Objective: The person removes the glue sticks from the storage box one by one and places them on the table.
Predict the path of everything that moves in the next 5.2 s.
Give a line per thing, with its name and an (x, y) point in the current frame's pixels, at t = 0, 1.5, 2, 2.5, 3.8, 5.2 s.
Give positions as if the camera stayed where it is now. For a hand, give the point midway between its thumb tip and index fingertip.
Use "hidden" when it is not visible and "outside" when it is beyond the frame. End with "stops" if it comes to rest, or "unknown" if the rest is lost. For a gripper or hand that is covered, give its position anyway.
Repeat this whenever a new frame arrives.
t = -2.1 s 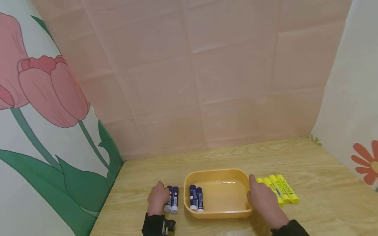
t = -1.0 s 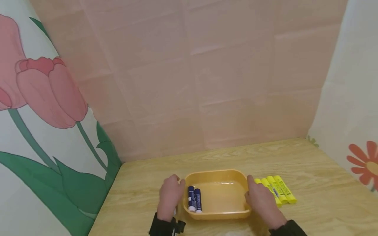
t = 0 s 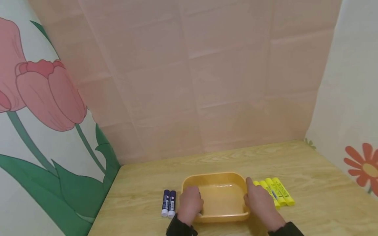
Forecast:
navy blue glue stick: hidden (203, 196) (198, 198) (190, 196) (162, 194) (159, 204)
left hand: (210, 201) (213, 193) (209, 189) (201, 185) (172, 186) (168, 197)

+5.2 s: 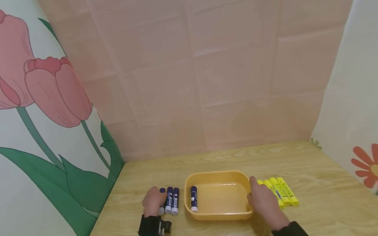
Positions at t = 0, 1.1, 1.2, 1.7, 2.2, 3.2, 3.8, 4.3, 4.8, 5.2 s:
left hand: (171, 194) (172, 194) (172, 194) (171, 194) (170, 193) (171, 192) (170, 191) (177, 183) (197, 182) (211, 193)

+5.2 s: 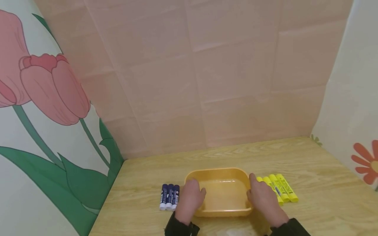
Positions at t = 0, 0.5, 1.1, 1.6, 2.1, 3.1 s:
left hand: (211, 190) (212, 193) (209, 194) (211, 193) (214, 194) (209, 183)

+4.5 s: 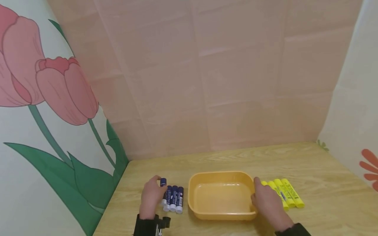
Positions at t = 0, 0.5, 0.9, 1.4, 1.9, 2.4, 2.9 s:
navy blue glue stick: (162, 191) (159, 196) (158, 199) (158, 200) (161, 197) stops
left hand: (173, 183) (167, 188) (166, 191) (167, 191) (171, 189) (172, 187) (169, 190)

